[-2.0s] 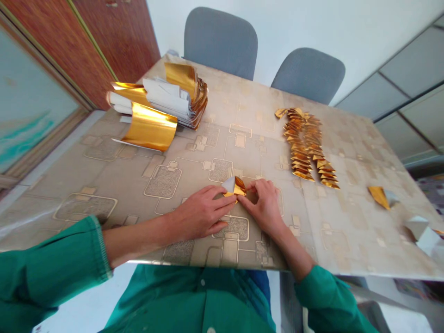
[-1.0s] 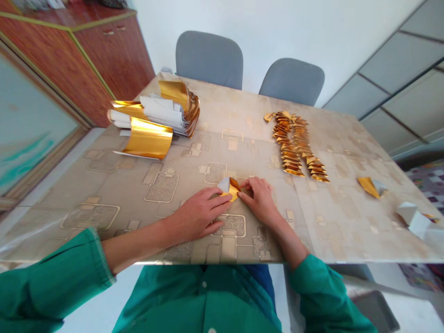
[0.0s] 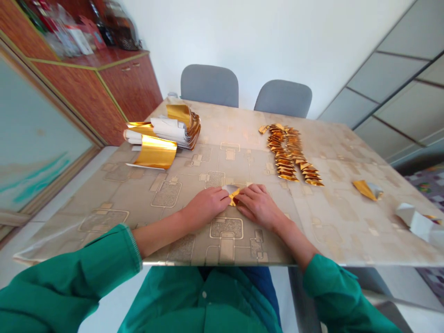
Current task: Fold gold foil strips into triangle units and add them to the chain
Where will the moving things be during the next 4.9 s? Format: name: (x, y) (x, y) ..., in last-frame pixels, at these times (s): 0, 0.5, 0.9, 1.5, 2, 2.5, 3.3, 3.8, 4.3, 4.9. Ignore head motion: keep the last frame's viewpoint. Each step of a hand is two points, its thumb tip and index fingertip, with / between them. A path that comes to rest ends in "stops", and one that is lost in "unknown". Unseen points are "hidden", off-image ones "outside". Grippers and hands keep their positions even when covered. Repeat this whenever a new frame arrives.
left hand: (226, 204)/(226, 205) (222, 200)/(223, 201) (226, 201)/(226, 199) (223, 193)/(223, 194) (221, 191)/(221, 186) (222, 191)/(221, 190) (224, 192)/(232, 191) (217, 196)/(231, 196) (222, 214)/(233, 194) (219, 216)/(225, 199)
right hand: (237, 206)/(234, 202) (235, 204)/(232, 200) (236, 197)/(233, 199) (236, 193)/(232, 191) (236, 190)/(234, 189) (235, 189)/(234, 188) (238, 191)/(235, 188) (240, 201)/(233, 196) (236, 204)/(231, 195) (231, 201)/(231, 192)

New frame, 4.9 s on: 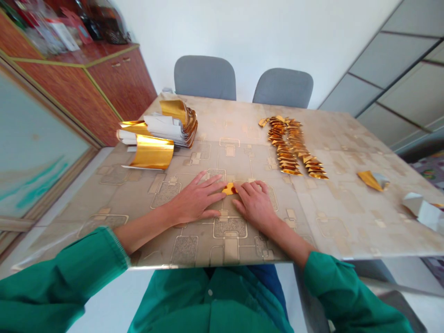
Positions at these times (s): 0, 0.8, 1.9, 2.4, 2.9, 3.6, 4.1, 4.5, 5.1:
small folded gold foil piece: (230, 189) (233, 189) (230, 181) (234, 174) (226, 176) (228, 182) (231, 184) stops
left hand: (222, 215)/(228, 198) (224, 214)/(233, 196) (227, 176)/(227, 177) (227, 176)/(226, 173) (232, 179)/(225, 186) (230, 185)/(229, 179) (230, 181)/(229, 180) (227, 186)/(223, 183) (224, 187)/(227, 182)
right hand: (234, 199)/(233, 189) (239, 206)/(235, 195) (238, 184)/(235, 187) (242, 179)/(242, 184) (231, 186)/(230, 187) (232, 188)/(231, 182) (238, 184)/(235, 180) (234, 186)/(232, 187) (239, 187)/(236, 180)

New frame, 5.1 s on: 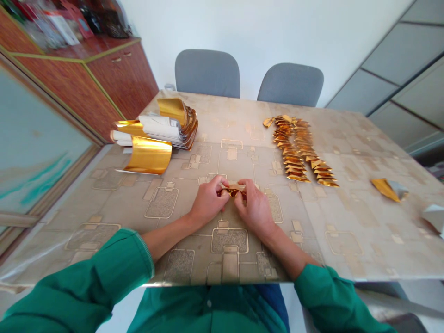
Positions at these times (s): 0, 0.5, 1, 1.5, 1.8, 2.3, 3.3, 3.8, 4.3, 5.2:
small folded gold foil piece: (233, 190) (235, 191) (234, 192) (259, 184) (316, 188) (329, 186) (321, 190) (330, 184) (335, 189) (333, 183)
left hand: (224, 194)/(228, 189) (227, 195)/(229, 192) (226, 192)/(232, 191) (231, 193)/(234, 187) (229, 195)/(234, 191) (229, 194)/(234, 193) stops
right hand: (241, 195)/(237, 186) (242, 192)/(238, 190) (240, 194)/(236, 192) (271, 183)/(268, 184) (325, 189)/(324, 189) (340, 189)/(338, 187) (324, 192)/(325, 187) (333, 187)/(331, 187) (336, 189)/(334, 190) (340, 185)/(337, 182)

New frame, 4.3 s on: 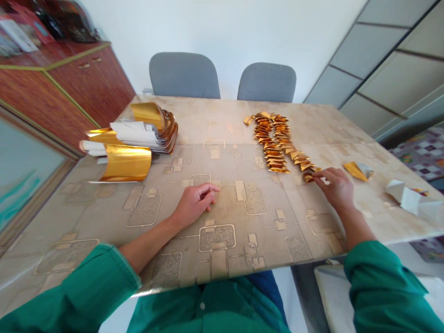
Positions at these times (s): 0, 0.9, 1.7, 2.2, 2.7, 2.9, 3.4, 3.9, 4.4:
gold foil sheet with white back: (146, 113) (146, 113) (146, 113) (144, 112) (139, 107) (132, 110) (136, 103) (138, 94) (208, 187)
left hand: (214, 193)/(219, 193) (214, 193)/(219, 193) (145, 150)/(157, 143) (126, 116)/(123, 122) (127, 111)/(112, 108) (120, 103)/(106, 100) (119, 112)/(115, 110) (126, 99)/(122, 91) (206, 205)/(205, 204)
right hand: (313, 176)/(311, 178) (317, 172)/(314, 170) (301, 169)/(297, 164) (256, 178)/(252, 178) stops

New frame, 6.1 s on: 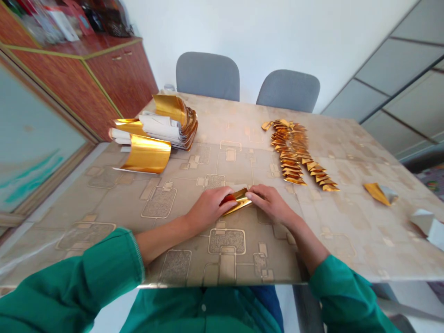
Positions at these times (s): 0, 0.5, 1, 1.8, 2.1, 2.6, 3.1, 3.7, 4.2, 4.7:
gold foil sheet with white back: (237, 200) (243, 195) (235, 191) (235, 191) (235, 191) (233, 194) (235, 193) (234, 193) (235, 196) (233, 197)
left hand: (236, 202)/(233, 202) (239, 216)/(243, 195) (242, 233)/(242, 199) (243, 233)/(243, 203) (237, 235)/(242, 204) (213, 230)/(224, 209) (231, 208)/(237, 207) (229, 205)/(232, 206) (228, 202)/(227, 202) (227, 199)/(228, 193)
right hand: (245, 196)/(248, 202) (241, 190)/(249, 197) (243, 187)/(248, 195) (245, 193)/(247, 195) (245, 196)/(246, 197) (245, 197)/(245, 196) (247, 197)/(246, 197) (239, 207)/(237, 201) (242, 203)/(239, 203) (238, 196)/(239, 196)

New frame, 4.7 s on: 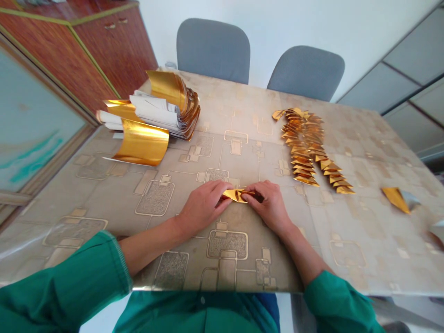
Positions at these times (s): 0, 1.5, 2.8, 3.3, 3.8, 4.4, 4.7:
left hand: (230, 198)/(232, 191) (239, 232)/(239, 203) (223, 226)/(226, 204) (225, 224)/(229, 206) (229, 199)/(228, 203) (233, 201)/(239, 190) (233, 201)/(238, 192)
right hand: (242, 195)/(244, 195) (243, 187)/(248, 192) (249, 193)/(251, 193) (244, 195)/(247, 193) (249, 196)/(253, 195) stops

